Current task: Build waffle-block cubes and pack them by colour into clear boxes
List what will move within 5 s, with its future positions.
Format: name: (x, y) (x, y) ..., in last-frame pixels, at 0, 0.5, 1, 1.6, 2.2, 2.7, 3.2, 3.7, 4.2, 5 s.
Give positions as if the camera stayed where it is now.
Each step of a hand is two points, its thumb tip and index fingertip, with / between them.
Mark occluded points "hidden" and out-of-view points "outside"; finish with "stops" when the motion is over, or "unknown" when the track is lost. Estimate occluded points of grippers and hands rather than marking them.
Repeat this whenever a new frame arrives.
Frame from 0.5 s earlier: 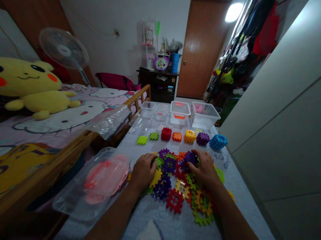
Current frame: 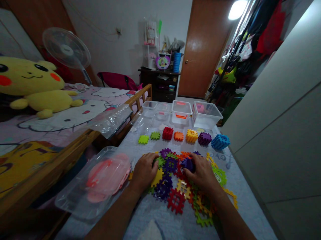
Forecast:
dark purple solid waffle tile: (187, 164) (188, 165) (189, 165) (189, 165) (190, 163) (203, 158) (213, 139) (211, 146) (212, 135) (219, 155)
right hand: (186, 168)/(188, 156) (186, 167)/(188, 155) (188, 168)/(188, 154) (187, 168)/(188, 155) (189, 167)/(188, 155) (202, 163)/(200, 149) (212, 144)/(210, 132) (210, 151)/(208, 138) (211, 139)/(209, 126) (217, 160)/(214, 145)

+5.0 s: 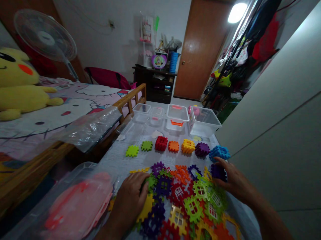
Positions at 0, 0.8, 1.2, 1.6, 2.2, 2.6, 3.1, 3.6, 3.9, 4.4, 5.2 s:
dark purple solid waffle tile: (218, 172) (222, 174) (221, 175) (221, 175) (149, 162) (115, 152) (113, 154) (116, 154) stops
dark blue arch-frame waffle tile: (195, 172) (195, 172) (195, 172) (195, 172) (195, 172) (195, 172) (195, 172) (195, 172) (195, 172) (195, 172) (189, 178)
left hand: (147, 182)/(151, 178) (148, 182)/(151, 178) (148, 181)/(151, 178) (147, 182)/(151, 178) (146, 184)/(151, 179) (145, 187)/(153, 175) (147, 188)/(156, 172) (146, 185)/(152, 180) stops
right hand: (216, 177)/(213, 159) (227, 180)/(224, 163) (223, 182)/(219, 165) (222, 182)/(217, 167) (149, 170)/(147, 155) (114, 160)/(118, 146) (112, 162)/(116, 151) (134, 164)/(135, 153) (199, 170)/(194, 166) (193, 176)/(193, 166) (195, 171)/(192, 167)

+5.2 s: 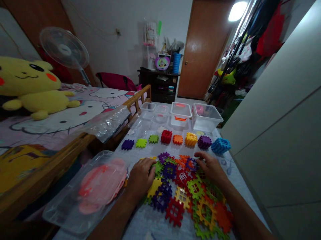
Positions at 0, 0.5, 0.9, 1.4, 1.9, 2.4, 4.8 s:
dark purple window waffle tile: (170, 171) (170, 171) (168, 172) (181, 168) (188, 162) (193, 161) (124, 143)
right hand: (198, 159)/(195, 156) (183, 174)/(178, 168) (175, 173)/(170, 172) (184, 169)/(183, 160) (188, 167)/(187, 153) (193, 167)/(192, 155) (124, 146)/(125, 135)

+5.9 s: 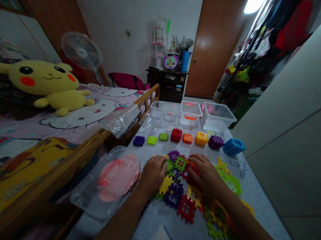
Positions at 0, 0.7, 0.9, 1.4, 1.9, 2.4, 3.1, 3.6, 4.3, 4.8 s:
purple window waffle tile: (174, 155) (174, 155) (174, 155) (174, 154) (160, 143) (139, 137) stops
green window waffle tile: (181, 163) (189, 164) (190, 167) stops
left hand: (166, 163)/(170, 163) (160, 160)/(165, 156) (161, 161)/(166, 158) (162, 162)/(167, 160) (160, 157)/(162, 160) (157, 156)/(159, 156) (156, 156)/(158, 157) (158, 156)/(159, 158) (156, 152)/(157, 151) (164, 168)/(167, 163)
right hand: (190, 169)/(185, 162) (193, 161)/(192, 169) (192, 161)/(191, 160) (176, 159)/(173, 152) (161, 150)/(158, 140) (138, 142)/(140, 136) (136, 145)/(138, 138) (165, 143)/(163, 138) (197, 174)/(192, 167) (197, 172)/(192, 163)

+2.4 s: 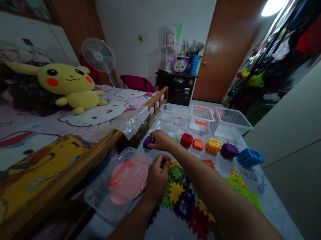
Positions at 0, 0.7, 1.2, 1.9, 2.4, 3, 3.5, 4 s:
green window waffle tile: (204, 178) (204, 178) (204, 178) (205, 178) (204, 178) (206, 177) (200, 174) (190, 171)
left hand: (169, 162)/(171, 162) (168, 161)/(170, 162) (169, 161)/(170, 164) (169, 158)/(169, 156) (176, 175)/(179, 170) (181, 169)/(186, 167) (180, 165)/(185, 158) (185, 178)/(190, 165)
right hand: (149, 145)/(150, 138) (146, 147)/(148, 140) (177, 148)/(175, 142) (210, 185)/(204, 176) (210, 182)/(204, 172) (209, 183)/(204, 168) (201, 183)/(198, 168) (200, 179)/(198, 163)

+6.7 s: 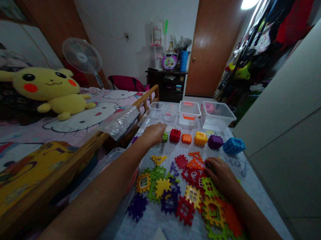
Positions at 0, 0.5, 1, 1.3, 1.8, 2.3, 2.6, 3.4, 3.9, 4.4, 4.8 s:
pile of colourful waffle tiles: (189, 190) (189, 190) (192, 193) (195, 190) (198, 190) stops
left hand: (161, 138)/(165, 129) (161, 204)/(165, 174) (169, 201)/(170, 173) (180, 197)/(178, 170) (174, 163)/(178, 161) (168, 163)/(172, 161) (167, 163)/(170, 162) stops
right hand: (206, 168)/(203, 165) (208, 166)/(206, 162) (210, 166)/(207, 162) (216, 163)/(213, 159) (214, 164)/(211, 159) (219, 163)/(214, 156) (220, 160)/(218, 155) (212, 175)/(207, 172) (214, 164)/(209, 160) (205, 179)/(206, 172) (203, 188)/(201, 174)

